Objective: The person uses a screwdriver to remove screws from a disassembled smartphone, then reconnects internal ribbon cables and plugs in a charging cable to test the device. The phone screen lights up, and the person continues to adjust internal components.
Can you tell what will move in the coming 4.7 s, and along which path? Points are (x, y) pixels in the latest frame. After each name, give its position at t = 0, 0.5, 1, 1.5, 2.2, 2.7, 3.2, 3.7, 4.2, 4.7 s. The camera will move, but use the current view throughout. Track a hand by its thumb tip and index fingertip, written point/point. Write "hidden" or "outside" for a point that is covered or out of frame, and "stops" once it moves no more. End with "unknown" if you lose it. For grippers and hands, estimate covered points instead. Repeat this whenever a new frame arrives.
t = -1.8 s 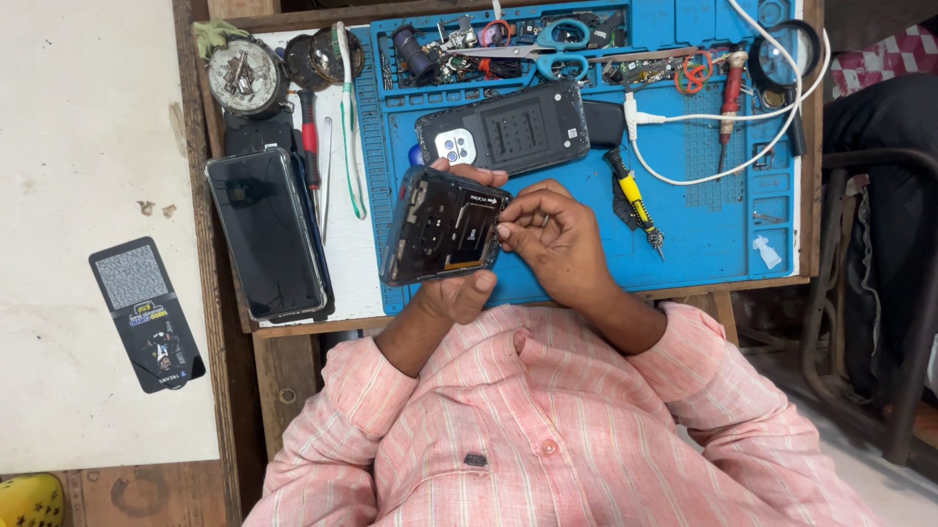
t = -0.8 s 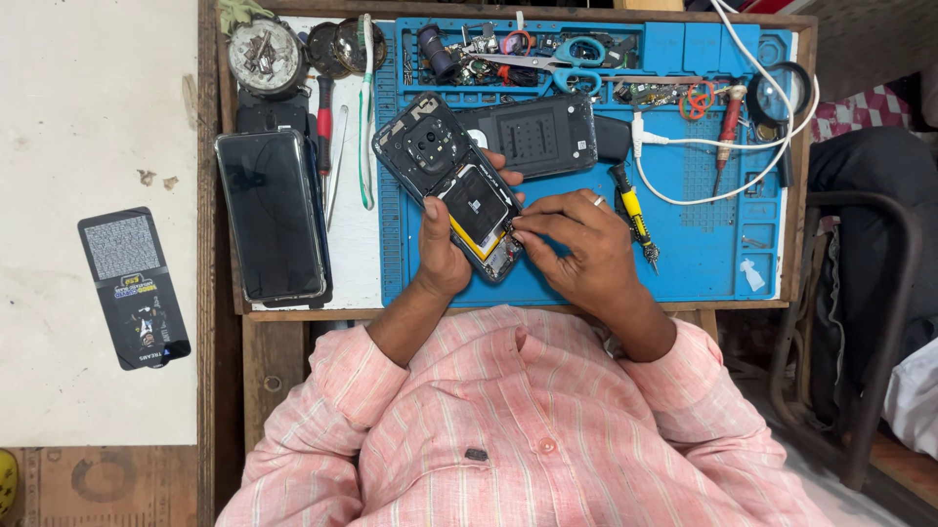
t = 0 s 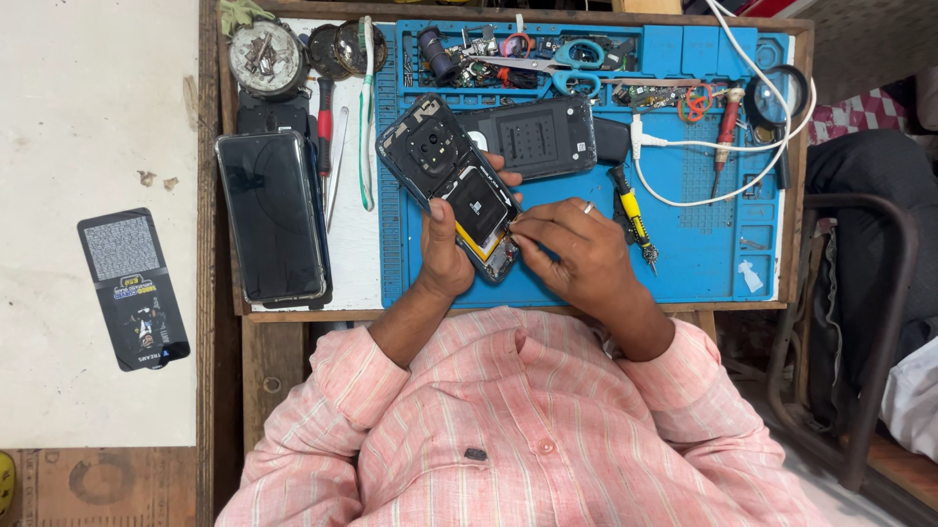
opened smartphone with exposed battery: (448, 190) (451, 186) (450, 186) (449, 186) (447, 184) (453, 183) (453, 184) (496, 191) (537, 227) (550, 233)
black ribbon cable with orange ends: (498, 193) (499, 192) (500, 190) (499, 190) (498, 189) (502, 189) (504, 192) (544, 216) (562, 206) (558, 210)
left hand: (431, 204)/(486, 159) (431, 198)/(487, 158) (432, 207)/(481, 156) (433, 208)/(480, 155) (427, 202)/(482, 153) (434, 200)/(484, 154) (431, 200)/(488, 155) (510, 209)/(531, 162) (548, 235)/(563, 207) (551, 211)/(542, 173)
right hand: (515, 237)/(515, 226) (514, 239)/(515, 224) (511, 243)/(513, 225) (510, 238)/(514, 222) (515, 238)/(515, 223) (510, 245)/(515, 226) (522, 234)/(523, 223) (565, 212)/(563, 200) (573, 202)/(598, 185) (577, 208)/(581, 181)

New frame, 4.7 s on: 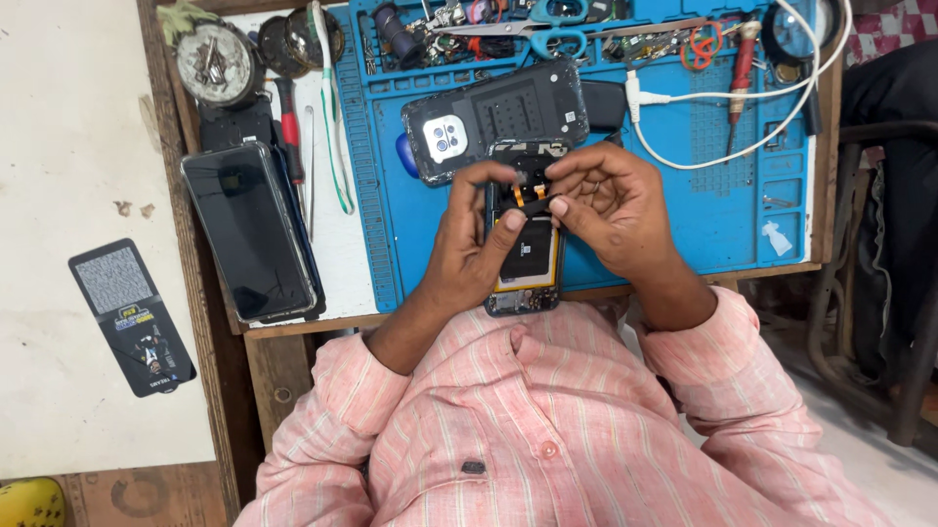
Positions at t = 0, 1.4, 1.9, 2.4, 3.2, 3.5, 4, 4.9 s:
black ribbon cable with orange ends: (533, 206) (521, 208) (525, 217) (531, 227) (541, 238) (541, 240) (543, 245) (539, 248)
left hand: (523, 211)/(511, 169) (520, 219)/(516, 207) (525, 224)/(520, 205) (526, 235)/(524, 219) (535, 252)/(537, 233) (535, 252)/(535, 234) (532, 256)/(536, 241) (540, 265)/(534, 244)
right hand: (556, 201)/(557, 171) (533, 213)/(534, 200) (536, 217)/(539, 208) (534, 218)/(532, 208) (536, 224)/(537, 214) (535, 226)/(536, 219) (534, 232)/(540, 225) (544, 239)/(549, 231)

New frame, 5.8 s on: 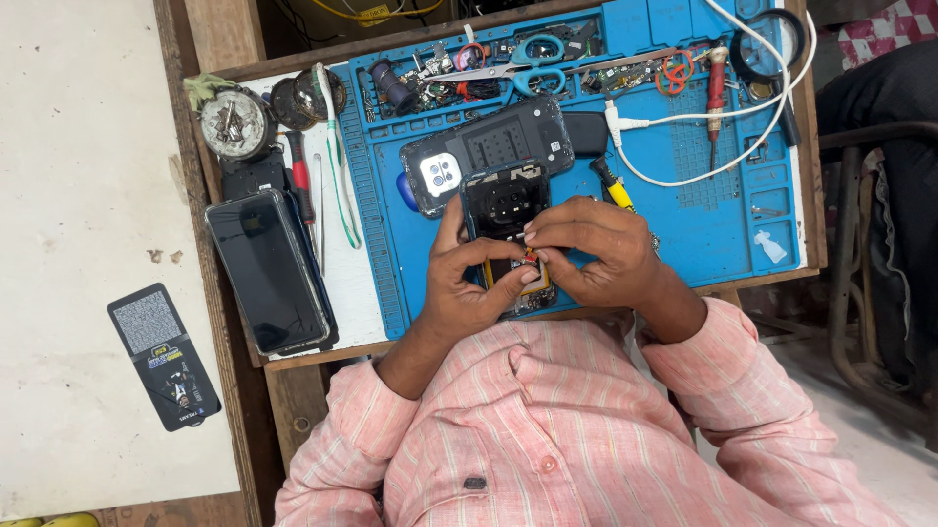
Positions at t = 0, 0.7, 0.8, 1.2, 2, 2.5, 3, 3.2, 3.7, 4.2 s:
black ribbon cable with orange ends: (531, 256) (519, 250) (518, 251) (519, 250) (515, 243) (522, 239) (524, 231) stops
left hand: (535, 273)/(524, 254) (505, 254)/(512, 248) (504, 253)/(511, 251) (503, 252)/(509, 253) (500, 246)/(511, 249) (508, 248)/(514, 244) (511, 246)/(508, 244) (510, 245)/(508, 245) (508, 244)/(506, 244) (511, 243)/(508, 234)
right hand: (537, 247)/(535, 239) (542, 252)/(536, 244) (541, 255)/(538, 245) (539, 254)/(538, 244) (531, 250)/(530, 237) (517, 251)/(532, 231) (522, 232)/(540, 191) (522, 232)/(538, 189) (525, 237)/(534, 193) (522, 247)/(523, 211)

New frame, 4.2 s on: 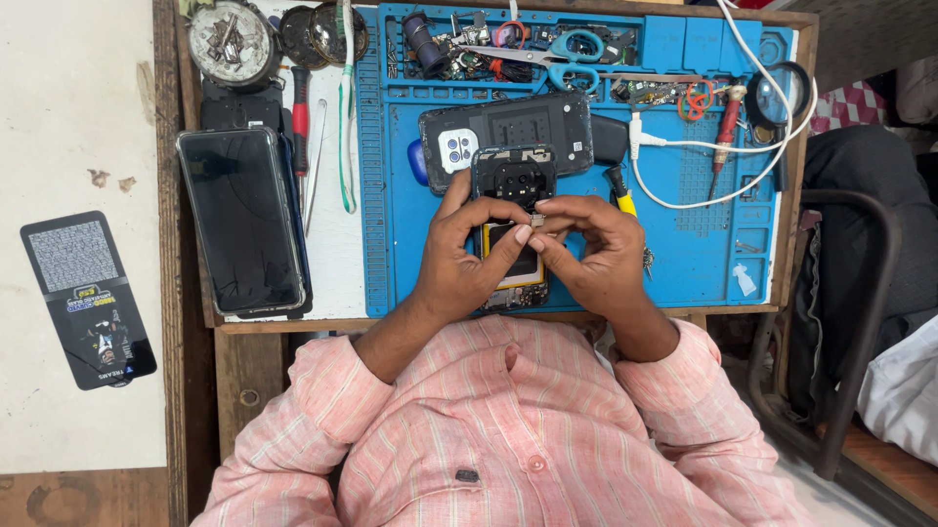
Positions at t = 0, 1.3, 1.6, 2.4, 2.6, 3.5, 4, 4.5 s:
black ribbon cable with orange ends: (536, 221) (535, 225) (550, 240) (539, 243) stops
left hand: (527, 231)/(524, 221) (523, 235)/(523, 223) (528, 247)/(525, 230) (534, 265)/(527, 243) (537, 269)/(531, 246) (544, 275)/(534, 249) stops
right hand: (530, 237)/(539, 200) (537, 234)/(543, 206) (559, 240)/(572, 243) (557, 241)/(560, 238) (553, 236)/(556, 231) (553, 236)/(552, 233) stops

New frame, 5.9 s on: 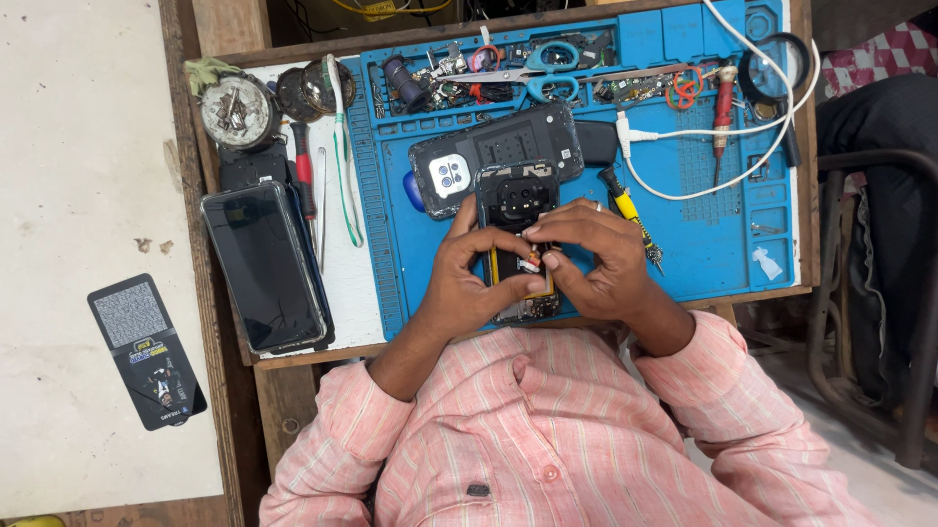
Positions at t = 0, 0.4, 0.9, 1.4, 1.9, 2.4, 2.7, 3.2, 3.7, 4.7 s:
opened smartphone with exposed battery: (519, 239) (513, 240) (505, 234) (507, 232) (504, 233) (499, 230) (502, 228) (517, 245) stops
black ribbon cable with orange ends: (535, 255) (544, 261) (547, 256) (549, 252) (546, 248) (538, 239) (540, 251) (555, 206) (558, 211) (546, 208)
left hand: (540, 288)/(525, 259) (482, 239)/(495, 220) (482, 224)/(474, 178) (479, 224)/(472, 180) (477, 223)/(467, 179) (472, 221)/(460, 177) (474, 221)/(462, 176) (492, 234)/(494, 192) stops
right hand: (544, 250)/(536, 232) (544, 271)/(545, 231) (541, 254)/(538, 231) (557, 241)/(544, 240) (540, 257)/(541, 243) (554, 255)/(545, 248) (547, 257)/(551, 245) (558, 214)/(563, 186) (554, 218)/(556, 185) (552, 222)/(551, 194)

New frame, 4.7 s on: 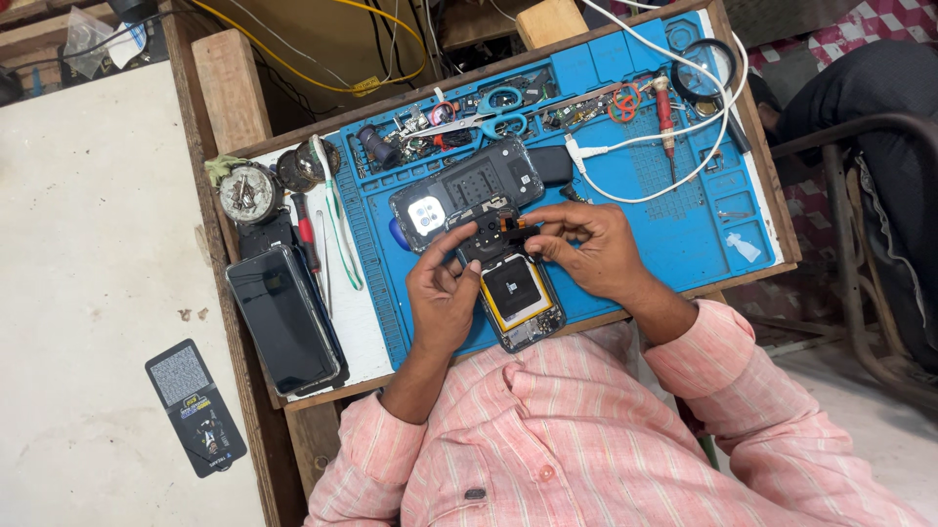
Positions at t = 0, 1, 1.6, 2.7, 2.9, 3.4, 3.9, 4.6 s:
opened smartphone with exposed battery: (504, 274) (474, 265) (434, 258) (460, 298) (450, 307) (457, 298) stops
black ribbon cable with orange ends: (520, 230) (508, 274) (461, 245) (469, 276) (479, 280) (504, 290) (497, 292) (495, 290)
white charging cable: (692, 173) (692, 173) (700, 149) (681, 156) (675, 157) (676, 163) (662, 163) (661, 162)
left hand: (480, 264)/(474, 228) (447, 261)/(430, 227) (417, 273)/(380, 244) (478, 323)/(458, 284) (519, 301)/(508, 276) (521, 299)/(511, 281) (515, 305)/(507, 287) (515, 308)/(507, 288)
right hand: (527, 242)/(523, 217) (537, 287)/(507, 264) (601, 174)/(606, 151) (572, 234)/(555, 224) (564, 259)/(547, 252) (555, 280)/(546, 270) (535, 286)/(534, 280) (536, 286)/(537, 282)

